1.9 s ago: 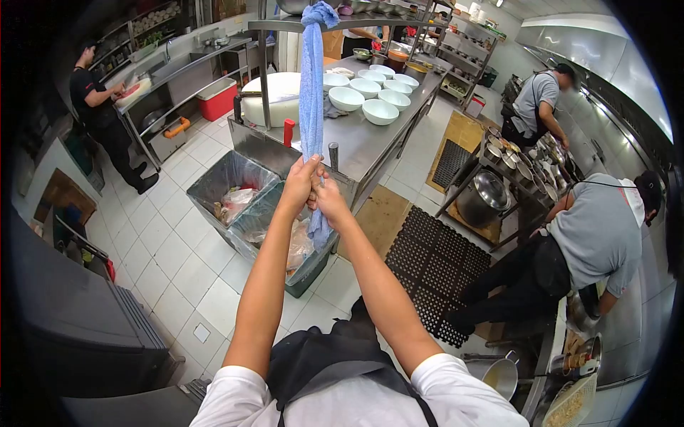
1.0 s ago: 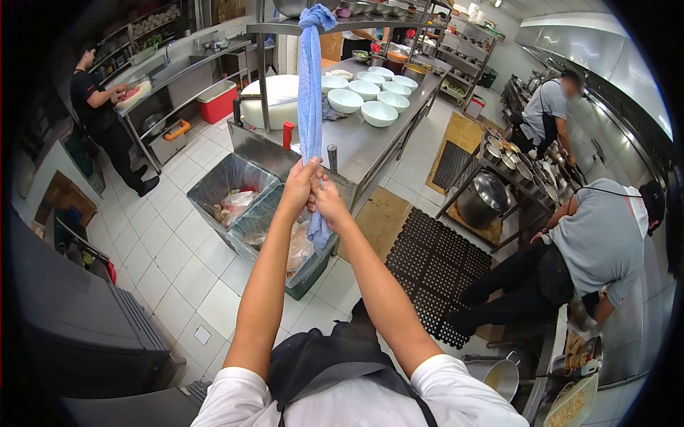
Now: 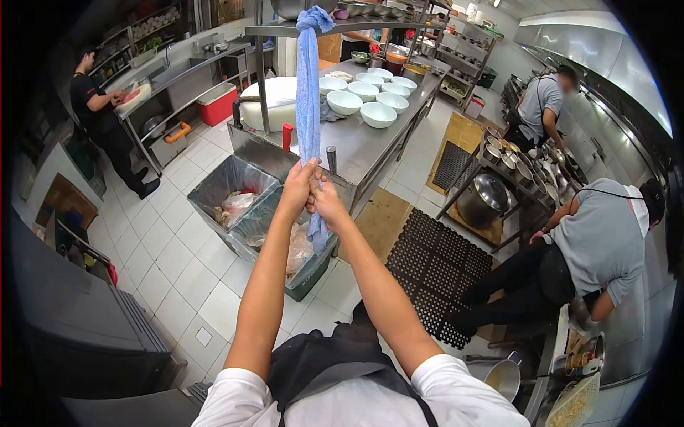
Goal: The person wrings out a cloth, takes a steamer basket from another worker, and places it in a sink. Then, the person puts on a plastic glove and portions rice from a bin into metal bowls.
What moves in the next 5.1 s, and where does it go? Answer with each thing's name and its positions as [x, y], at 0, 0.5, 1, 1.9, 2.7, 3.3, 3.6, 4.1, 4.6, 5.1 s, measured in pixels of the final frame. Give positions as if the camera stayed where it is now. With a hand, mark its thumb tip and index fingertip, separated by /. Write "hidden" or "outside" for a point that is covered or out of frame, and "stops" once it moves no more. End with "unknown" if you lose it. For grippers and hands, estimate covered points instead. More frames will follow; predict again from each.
right hand: [311, 171]/[311, 178] [311, 172]/[310, 175] [310, 172]/[311, 180] [310, 176]/[313, 196] [322, 179]/[323, 197] [317, 182]/[318, 196] [311, 184]/[312, 199] [312, 185]/[314, 201] [310, 186]/[306, 194] [309, 184]/[308, 200]

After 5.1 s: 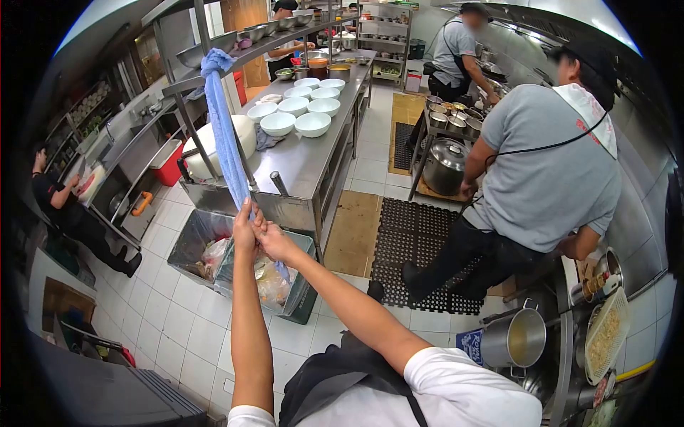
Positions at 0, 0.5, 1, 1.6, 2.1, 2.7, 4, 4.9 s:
blue cloth towel: [230, 158] [230, 159] [229, 160] [229, 155] [217, 157] [226, 143] [233, 157] [231, 159]
left hand: [247, 196]/[256, 207] [248, 197]/[256, 207] [248, 196]/[257, 207] [247, 196]/[256, 206] [236, 203]/[240, 216] [253, 204]/[254, 213] [271, 233]/[272, 241] unknown
right hand: [252, 219]/[258, 233] [253, 220]/[260, 234] [250, 222]/[256, 233] [254, 220]/[255, 233] [265, 250]/[274, 237] [223, 176]/[232, 180] [238, 201]/[248, 209] [236, 201]/[246, 209]

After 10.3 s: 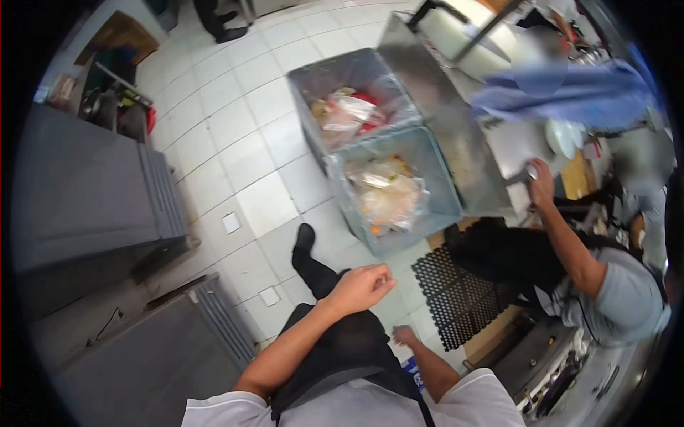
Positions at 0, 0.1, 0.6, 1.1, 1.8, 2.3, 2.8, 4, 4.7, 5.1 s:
cleaver with dark handle: [476, 28] [476, 28] [476, 28] [476, 28] [476, 28] [480, 27] [486, 40] hidden hidden hidden
left hand: [395, 280]/[387, 278] [328, 243]/[326, 235] [174, 172]/[181, 177] [169, 144]/[168, 148] [240, 40]/[241, 44] [239, 26]/[237, 30] outside outside outside outside
right hand: [394, 326]/[393, 332] [398, 283]/[390, 292] [187, 154]/[175, 186] [297, 113]/[289, 117] [401, 16]/[399, 22] outside/[460, 2] [446, 4]/[462, 10] outside/[437, 3] outside outside

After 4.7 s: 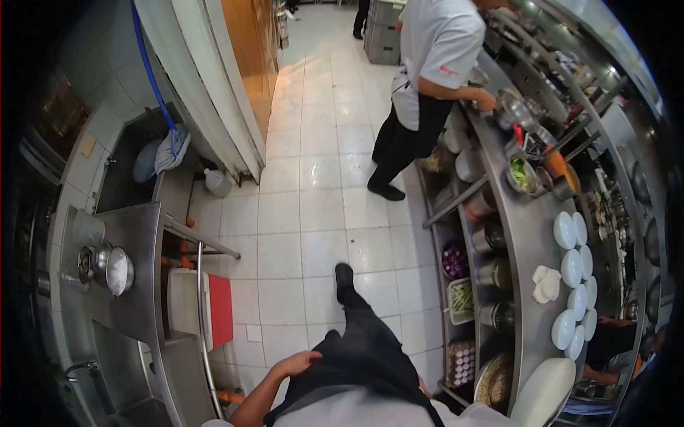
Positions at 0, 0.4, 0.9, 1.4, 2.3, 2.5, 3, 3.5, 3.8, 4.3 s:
left hand: [323, 366]/[328, 362] [290, 286]/[293, 283] [244, 201]/[248, 198] [201, 147]/[202, 151] [215, 131]/[217, 134] [215, 131]/[216, 134] [165, 79]/[162, 81] [153, 62]/[145, 63] [153, 65]/[150, 68] [152, 66]/[150, 68]
right hand: [419, 362]/[406, 364] [401, 267]/[385, 278] [338, 183]/[328, 197] [320, 182]/[319, 196] [333, 170]/[334, 178] [328, 171]/[329, 179] [318, 160]/[319, 167] [283, 174]/[286, 181] [277, 183]/[279, 191] [280, 166]/[283, 173]

